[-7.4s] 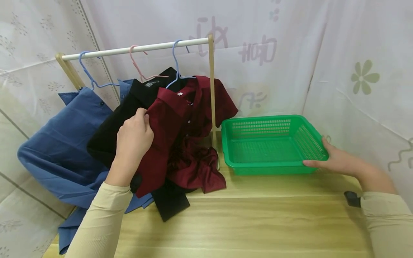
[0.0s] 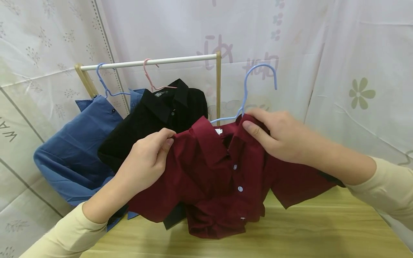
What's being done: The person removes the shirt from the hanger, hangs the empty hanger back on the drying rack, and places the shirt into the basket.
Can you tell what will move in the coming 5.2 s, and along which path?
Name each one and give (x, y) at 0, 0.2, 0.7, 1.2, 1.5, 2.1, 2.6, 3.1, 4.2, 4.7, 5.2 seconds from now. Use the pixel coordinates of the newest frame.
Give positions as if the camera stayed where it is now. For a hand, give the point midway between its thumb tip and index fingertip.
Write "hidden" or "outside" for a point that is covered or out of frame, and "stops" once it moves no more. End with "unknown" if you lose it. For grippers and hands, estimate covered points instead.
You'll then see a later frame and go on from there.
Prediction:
dark red shirt: (219, 178) (223, 183) (226, 186) (224, 186) (222, 183) (221, 182) (225, 181) (223, 183) (216, 180) (212, 185) (219, 191)
light blue hanger: (240, 120) (246, 127) (253, 133) (255, 134) (254, 133) (264, 128) (260, 128) (253, 133) (255, 130) (250, 137) (244, 146)
left hand: (182, 141) (186, 145) (191, 151) (179, 152) (166, 151) (156, 157) (164, 169) (171, 154) (164, 150) (152, 138) (169, 155)
right hand: (250, 125) (254, 133) (262, 138) (266, 141) (267, 140) (277, 132) (273, 129) (264, 137) (270, 137) (257, 147) (254, 153)

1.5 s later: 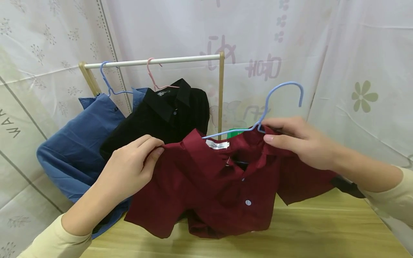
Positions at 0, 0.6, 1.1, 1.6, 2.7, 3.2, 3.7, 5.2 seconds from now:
dark red shirt: (225, 183) (223, 181) (227, 181) (225, 183) (218, 180) (214, 184) (221, 191) (218, 206)
light blue hanger: (257, 133) (267, 129) (263, 128) (256, 134) (258, 130) (252, 137) (246, 147) (223, 162)
left hand: (169, 150) (158, 155) (166, 168) (174, 153) (167, 149) (155, 137) (171, 154) (193, 163)
right hand: (270, 141) (279, 132) (276, 130) (267, 137) (273, 138) (259, 148) (256, 153) (242, 165)

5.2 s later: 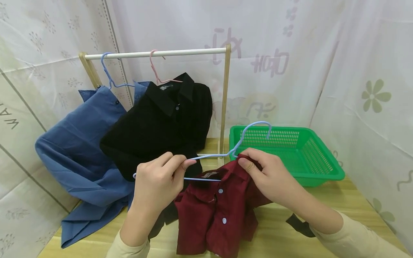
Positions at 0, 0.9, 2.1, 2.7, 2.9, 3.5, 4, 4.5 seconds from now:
dark red shirt: (219, 206) (225, 204) (226, 201) (230, 204) (231, 205) (223, 214) stops
light blue hanger: (226, 161) (182, 150) (166, 149) (141, 142) (142, 143) (132, 132) (133, 119) (151, 100)
left hand: (195, 162) (141, 151) (124, 158) (99, 154) (101, 155) (92, 150) (85, 140) (113, 115)
right hand: (246, 165) (262, 161) (267, 153) (269, 156) (260, 160) (241, 199) (242, 163) (236, 113)

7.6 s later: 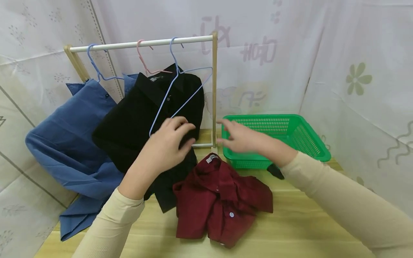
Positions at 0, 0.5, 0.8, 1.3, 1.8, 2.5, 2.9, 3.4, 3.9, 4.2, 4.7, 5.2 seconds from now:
dark red shirt: (221, 199) (220, 205) (221, 207) (221, 207) (227, 205) (239, 203) (239, 206) (238, 215) (233, 218) (232, 216) stops
left hand: (201, 134) (215, 204) (219, 208) (221, 207) (227, 187) (240, 196) (241, 192) (247, 213) (252, 238) (247, 221) (237, 215) (233, 219)
right hand: (224, 131) (235, 203) (238, 205) (239, 205) (234, 184) (253, 204) (245, 212) (245, 201) (250, 222) (249, 220) (246, 217) (248, 215)

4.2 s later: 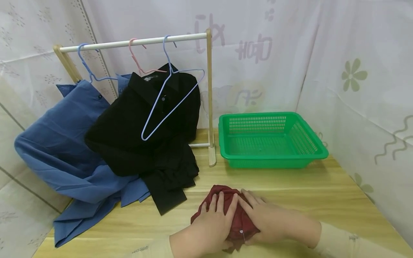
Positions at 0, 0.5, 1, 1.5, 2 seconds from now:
dark red shirt: (230, 216) (230, 213) (230, 215) (232, 207) (240, 167)
left hand: (245, 221) (236, 216) (231, 219) (229, 209) (241, 168)
right hand: (247, 221) (244, 217) (246, 215) (245, 207) (255, 167)

